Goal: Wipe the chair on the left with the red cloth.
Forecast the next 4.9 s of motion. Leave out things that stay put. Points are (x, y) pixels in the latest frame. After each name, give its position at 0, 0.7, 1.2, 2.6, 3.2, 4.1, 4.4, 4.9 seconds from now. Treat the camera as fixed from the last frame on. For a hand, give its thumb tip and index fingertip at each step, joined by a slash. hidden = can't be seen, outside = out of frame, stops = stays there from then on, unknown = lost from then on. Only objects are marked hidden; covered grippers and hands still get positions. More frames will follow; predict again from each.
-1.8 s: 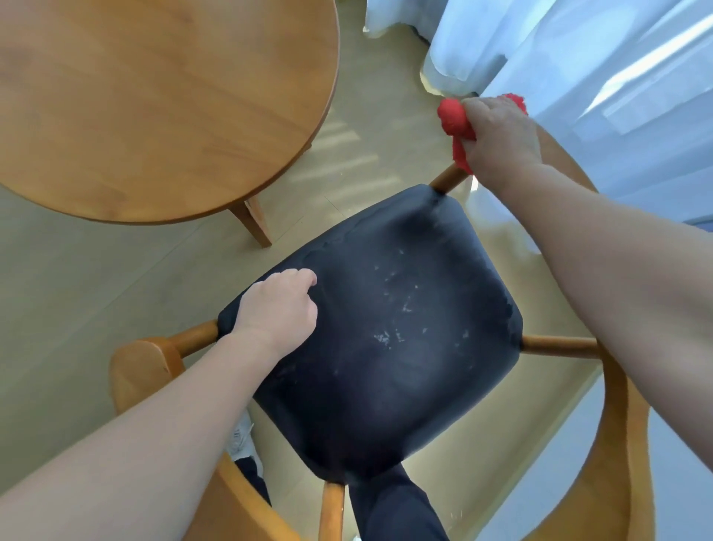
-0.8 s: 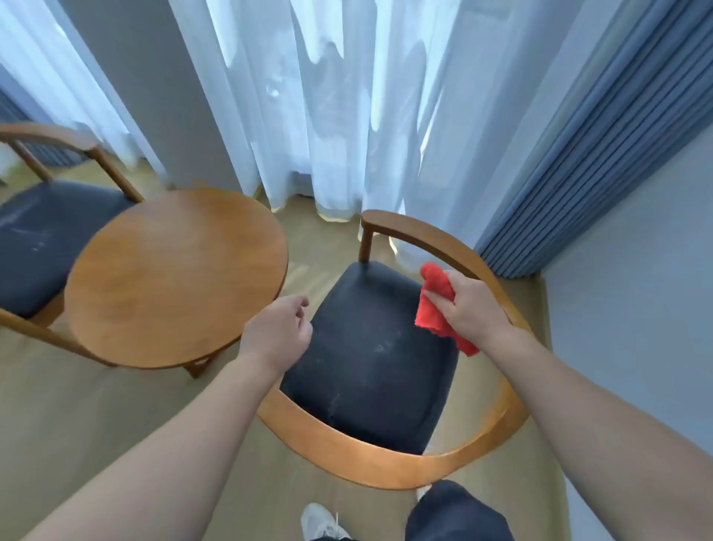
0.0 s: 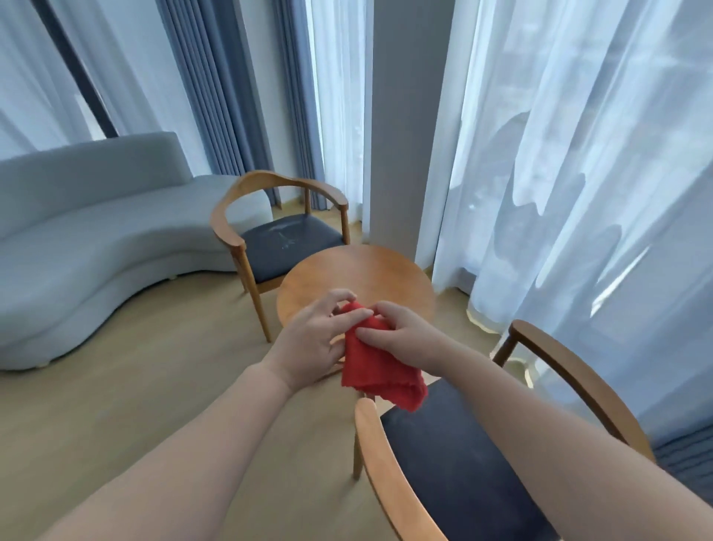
red cloth: (377, 364) (267, 310) (273, 262) (248, 208) (259, 221) (262, 224) (252, 229) (243, 234)
left hand: (351, 336)/(365, 312) (255, 295)/(265, 295) (261, 252)/(267, 254) (226, 196)/(231, 196) (219, 212)/(218, 210) stops
right hand: (349, 327)/(355, 322) (260, 316)/(266, 307) (266, 267)/(271, 264) (247, 209)/(248, 210) (264, 221)/(260, 220) (252, 228)/(256, 225) (243, 234)/(245, 230) (235, 239)/(232, 236)

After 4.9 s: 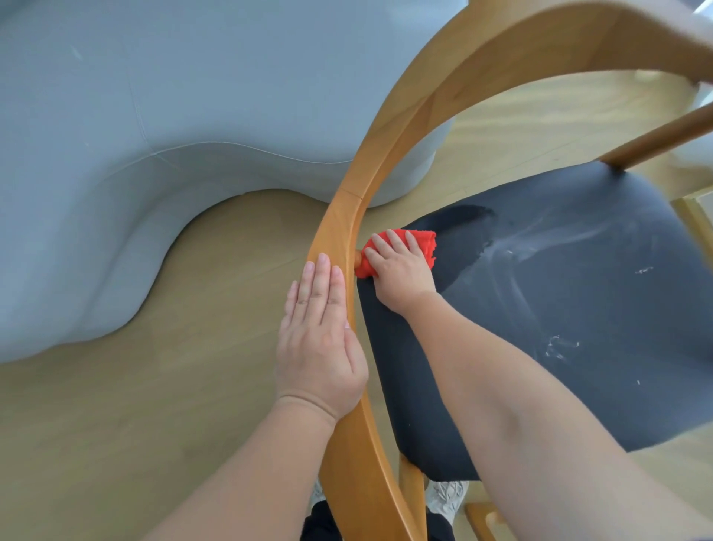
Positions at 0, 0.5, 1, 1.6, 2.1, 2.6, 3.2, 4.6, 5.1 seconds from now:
red cloth: (398, 248) (429, 244) (511, 227) (409, 343) (379, 284) (409, 381) (444, 386) (457, 419) (457, 435)
left hand: (340, 314)/(331, 264) (338, 314)/(331, 263) (340, 315)/(330, 262) (342, 315)/(330, 261) (339, 314)/(332, 262) (354, 325)/(354, 274) (374, 347)/(381, 334) (394, 358)/(394, 343) (422, 396)/(411, 384)
right hand: (372, 270)/(363, 245) (436, 263)/(408, 240) (513, 259)/(501, 218) (409, 378)/(382, 343) (382, 308)/(359, 278) (419, 421)/(385, 392) (476, 431)/(438, 407) (463, 486)/(440, 434) (484, 492)/(451, 449)

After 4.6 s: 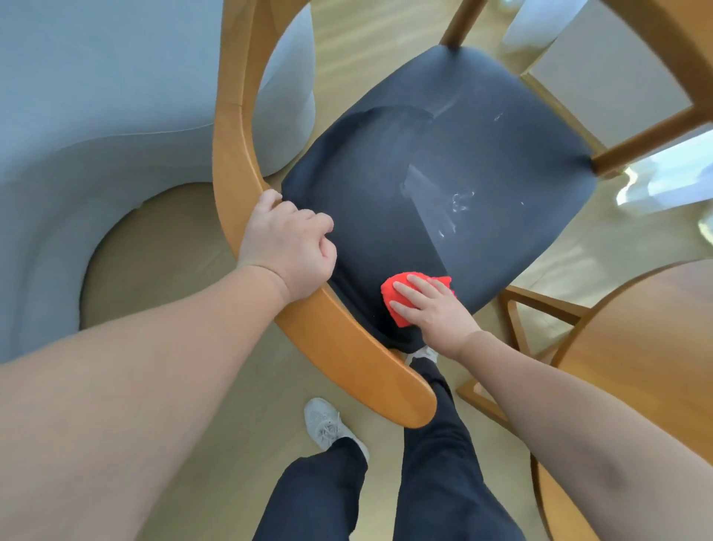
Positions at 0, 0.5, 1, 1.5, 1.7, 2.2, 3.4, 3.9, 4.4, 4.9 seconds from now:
red cloth: (408, 293) (414, 308) (498, 224) (558, 164) (545, 189) (415, 336) (506, 150) (485, 163) (415, 219) (386, 212)
left hand: (322, 230)/(322, 231) (358, 254)/(351, 259) (352, 260)/(350, 255) (350, 261)/(351, 252) (352, 259)/(352, 253) (354, 254)/(354, 251) (349, 261)/(349, 251) (352, 253)/(352, 247) (353, 247)/(348, 252) (307, 191)/(305, 204)
right hand: (431, 341)/(399, 311) (450, 340)/(413, 319) (523, 240)/(498, 231) (563, 201)/(558, 161) (547, 228)/(544, 184) (406, 360)/(406, 327) (528, 172)/(507, 151) (485, 200)/(476, 162) (437, 250)/(404, 228) (427, 228)/(395, 221)

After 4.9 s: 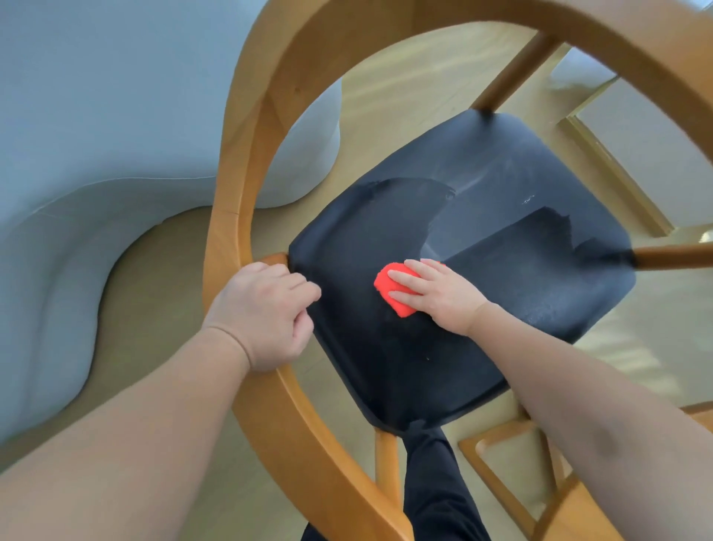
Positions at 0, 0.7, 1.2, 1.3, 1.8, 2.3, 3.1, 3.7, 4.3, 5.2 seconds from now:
red cloth: (397, 287) (500, 185) (419, 274) (417, 268) (426, 223) (493, 139) (380, 180) (493, 141) (610, 247) (533, 220)
left hand: (303, 308)/(303, 309) (304, 307)/(305, 309) (316, 299)/(314, 299) (320, 298)/(326, 289) (356, 276)/(362, 276) (360, 259)/(368, 258) (340, 272)/(351, 267) (399, 242)/(408, 239) (443, 255)/(461, 248) (447, 243)/(463, 237)
right hand: (438, 309)/(404, 298) (507, 228)/(493, 184) (432, 308)/(406, 283) (436, 292)/(404, 274) (447, 222)/(423, 220) (503, 168)/(484, 140) (402, 197)/(377, 185) (501, 162)/(484, 134) (610, 283)/(617, 235) (533, 259)/(514, 228)

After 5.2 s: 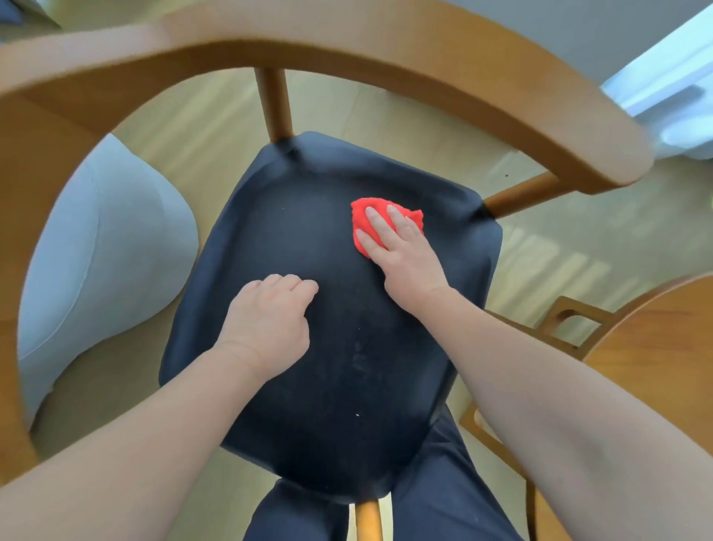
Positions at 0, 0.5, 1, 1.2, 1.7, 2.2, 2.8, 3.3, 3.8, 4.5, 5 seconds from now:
red cloth: (379, 223) (446, 282) outside hidden hidden outside outside outside outside outside (23, 533)
left hand: (291, 310)/(309, 289) (276, 344)/(297, 322) outside unknown
right hand: (398, 261)/(367, 239) (454, 317)/(425, 276) outside unknown

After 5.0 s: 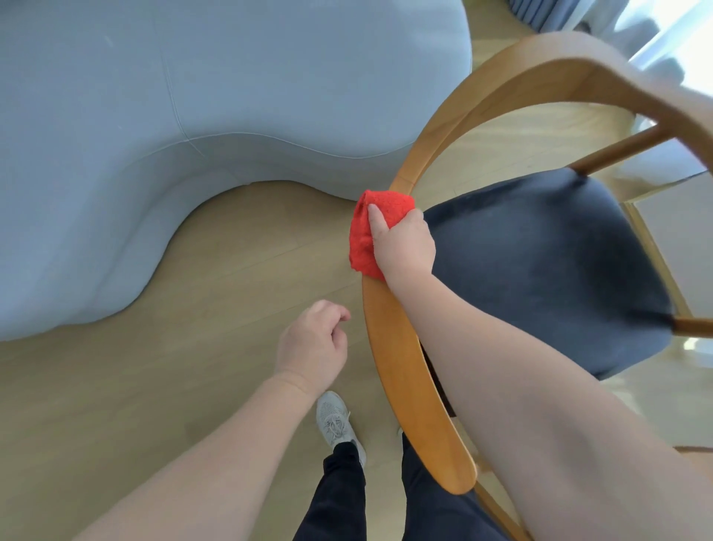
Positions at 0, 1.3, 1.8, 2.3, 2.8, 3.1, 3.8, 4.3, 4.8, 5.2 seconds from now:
red cloth: (375, 229) (400, 182) (452, 108) (466, 98) (525, 63) (571, 63) (531, 91) (539, 97) (462, 134) (552, 85)
left hand: (330, 327)/(347, 319) (388, 249)/(371, 234) (391, 249)/(376, 227) (420, 175)/(411, 133) (429, 188)/(422, 158) (431, 191)/(422, 164) (423, 190)/(426, 146) (415, 192)/(426, 147) stops
right hand: (375, 204)/(402, 219) (405, 194)/(376, 158) (459, 136)/(447, 66) (465, 129)/(463, 44) (507, 102)/(531, 13) (543, 90)/(585, 26) (500, 82)/(541, 86) (565, 61)/(576, 88) (458, 123)/(481, 120) (536, 71)/(580, 80)

